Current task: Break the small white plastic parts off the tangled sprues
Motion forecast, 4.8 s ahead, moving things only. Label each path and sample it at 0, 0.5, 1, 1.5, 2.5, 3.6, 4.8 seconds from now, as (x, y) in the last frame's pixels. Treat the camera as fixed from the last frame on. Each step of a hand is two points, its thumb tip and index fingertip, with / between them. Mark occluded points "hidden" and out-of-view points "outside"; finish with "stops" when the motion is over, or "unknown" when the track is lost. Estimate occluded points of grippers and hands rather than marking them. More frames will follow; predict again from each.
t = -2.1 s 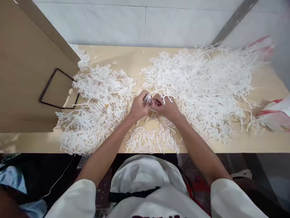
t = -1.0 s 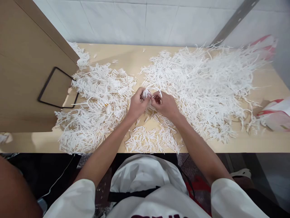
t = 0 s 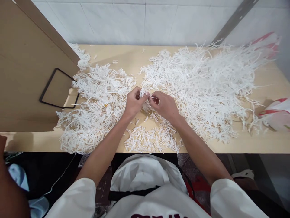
left hand: (150, 94)/(142, 97) (149, 98)/(143, 99) (146, 93)/(139, 96) (148, 91)/(143, 94) (148, 101)/(148, 99) (149, 92)/(145, 101) (145, 91)/(145, 93)
right hand: (150, 99)/(153, 101) (153, 101)/(155, 105) (147, 110)/(149, 112) (153, 97)/(150, 92) (153, 103)/(155, 104) (154, 95)/(152, 93) (160, 88)/(158, 89)

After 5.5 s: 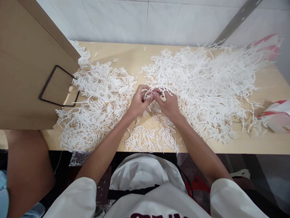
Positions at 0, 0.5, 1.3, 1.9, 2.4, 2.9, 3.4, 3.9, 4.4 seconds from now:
white branched plastic sprue: (155, 94) (156, 96) (155, 95) (147, 98) (150, 95) (150, 96) (153, 94) stops
left hand: (155, 96)/(150, 91) (152, 99)/(151, 95) (152, 93)/(151, 92) (142, 87)/(137, 84) (142, 94)/(137, 82) (140, 91)/(145, 90) (155, 94)/(154, 99) (151, 96)/(151, 93) (151, 96)/(151, 95)
right hand: (155, 93)/(154, 92) (158, 95)/(158, 99) (156, 92)/(156, 95) (155, 96)/(153, 94) (163, 91)/(163, 90) (161, 94)/(157, 92) (158, 93)/(158, 91) (154, 98)/(155, 99) (154, 98)/(157, 99)

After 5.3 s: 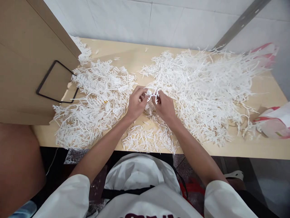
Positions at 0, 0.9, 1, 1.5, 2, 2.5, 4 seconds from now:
white branched plastic sprue: (151, 96) (150, 96) (149, 97) (147, 98) (144, 98) (153, 96) (154, 101)
left hand: (149, 95)/(150, 95) (147, 93)/(144, 98) (147, 94)/(145, 98) (148, 97)/(147, 100) (144, 88)/(144, 91) (151, 99)/(152, 99) (154, 101)/(154, 102)
right hand: (153, 97)/(155, 100) (149, 96)/(153, 101) (150, 97)/(153, 100) (151, 100)/(154, 106) (148, 103)/(143, 100) (153, 97)/(153, 96) (156, 96)/(157, 101)

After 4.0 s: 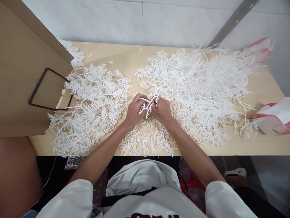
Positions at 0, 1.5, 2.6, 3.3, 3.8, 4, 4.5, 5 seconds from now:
white branched plastic sprue: (149, 105) (148, 104) (145, 101) (144, 104) (144, 103) (142, 102) (144, 101) (142, 107)
left hand: (149, 105)/(149, 106) (146, 102)/(143, 106) (146, 99)/(143, 104) (142, 97)/(143, 100) (141, 95)/(141, 97) (145, 98)/(145, 100) (148, 101)/(146, 105) (137, 92)/(136, 94)
right hand: (151, 100)/(152, 105) (155, 99)/(154, 104) (150, 99)/(150, 102) (147, 103)/(148, 106) (151, 98)/(148, 90) (146, 102)/(145, 98) (150, 101)/(151, 103) (155, 96)/(152, 104)

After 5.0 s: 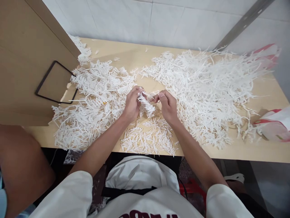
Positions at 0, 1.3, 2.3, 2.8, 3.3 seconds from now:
white branched plastic sprue: (146, 104) (150, 92) (148, 99) stops
left hand: (142, 89)/(141, 91) (145, 90)/(139, 86) (150, 93)/(149, 92) (152, 97)/(151, 92) (153, 100)/(152, 102)
right hand: (160, 93)/(157, 101) (168, 90)/(164, 87) (153, 98)/(152, 93) (155, 94)/(153, 92) (155, 95)/(157, 101)

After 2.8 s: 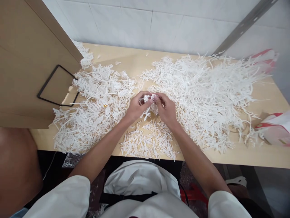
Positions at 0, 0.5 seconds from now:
left hand: (152, 100)/(152, 95) (153, 103)/(152, 105)
right hand: (156, 97)/(153, 95) (155, 99)/(157, 104)

